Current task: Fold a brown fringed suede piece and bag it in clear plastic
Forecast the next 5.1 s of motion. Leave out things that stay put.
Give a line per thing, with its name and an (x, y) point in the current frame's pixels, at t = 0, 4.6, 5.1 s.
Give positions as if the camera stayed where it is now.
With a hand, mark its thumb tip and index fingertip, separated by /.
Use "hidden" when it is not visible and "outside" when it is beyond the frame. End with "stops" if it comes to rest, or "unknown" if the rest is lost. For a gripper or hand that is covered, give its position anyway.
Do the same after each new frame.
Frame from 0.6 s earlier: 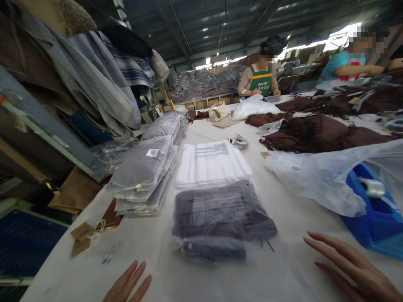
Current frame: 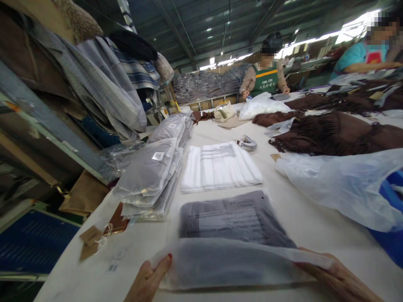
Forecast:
right hand: (299, 255)/(297, 277) outside unknown

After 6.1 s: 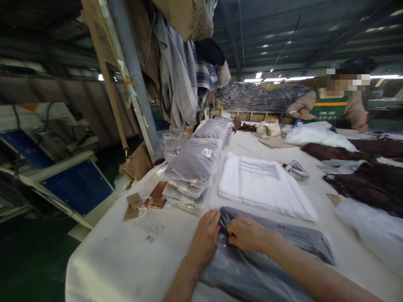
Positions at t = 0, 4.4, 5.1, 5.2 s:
suede pouch packed in clear plastic bag: (268, 260) hidden (261, 137) (261, 137)
left hand: (216, 228)/(220, 214) (286, 228)/(263, 199) outside outside
right hand: (231, 240)/(231, 239) outside outside/(337, 283) outside/(373, 294)

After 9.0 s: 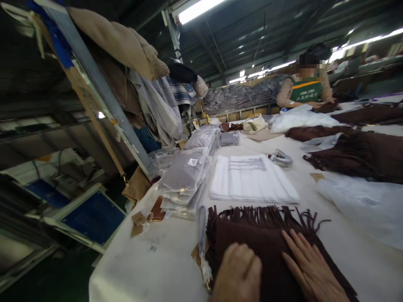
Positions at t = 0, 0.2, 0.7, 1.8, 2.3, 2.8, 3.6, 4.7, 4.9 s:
brown fringed suede pouch: (264, 256) (263, 256) hidden (266, 258) (266, 257) (262, 255) (271, 257) (271, 261) (270, 261)
brown paper hang tag: (196, 254) (202, 245) hidden (178, 277) (182, 282) (205, 278) (240, 271) hidden hidden
plastic-wrapped tassel: (202, 231) (195, 223) (193, 227) outside outside (210, 295) hidden outside outside
left hand: (256, 274)/(260, 262) (193, 247)/(199, 242) (203, 254)/(205, 250) (203, 267)/(203, 286) (217, 279)/outside (208, 236)/(225, 233) outside/(272, 258) (271, 293)/(259, 253) (275, 296)/(278, 279)

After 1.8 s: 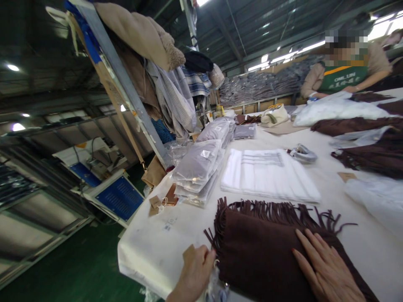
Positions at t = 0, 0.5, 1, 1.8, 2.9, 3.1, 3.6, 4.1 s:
brown paper hang tag: (190, 254) (193, 258) (214, 258) (249, 258) hidden hidden hidden hidden
plastic-wrapped tassel: (213, 284) (217, 281) (218, 274) hidden (215, 280) (215, 280) hidden hidden
left hand: (212, 249)/(212, 265) (225, 261)/(216, 281) (218, 222)/(235, 222) outside/(283, 251) (280, 284)/(270, 246) (283, 287)/(288, 272) (251, 228)/(249, 218) (256, 232)/(254, 216)

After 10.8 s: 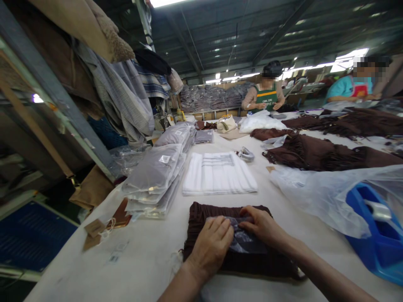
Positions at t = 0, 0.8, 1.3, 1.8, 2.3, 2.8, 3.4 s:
small clear plastic sheet: (242, 236) (228, 236) (229, 236) (230, 235) (230, 231) stops
plastic-wrapped tassel: hidden (171, 292) (174, 296) (195, 265) (212, 240) (212, 239) (211, 236)
left hand: (223, 235)/(229, 226) (169, 300)/(166, 279) unknown
right hand: (243, 224)/(241, 217) (236, 241)/(227, 228) (235, 241)/(227, 228) (236, 239)/(228, 224) (245, 237)/(235, 220) (234, 246)/(225, 229) (238, 253)/(222, 234)

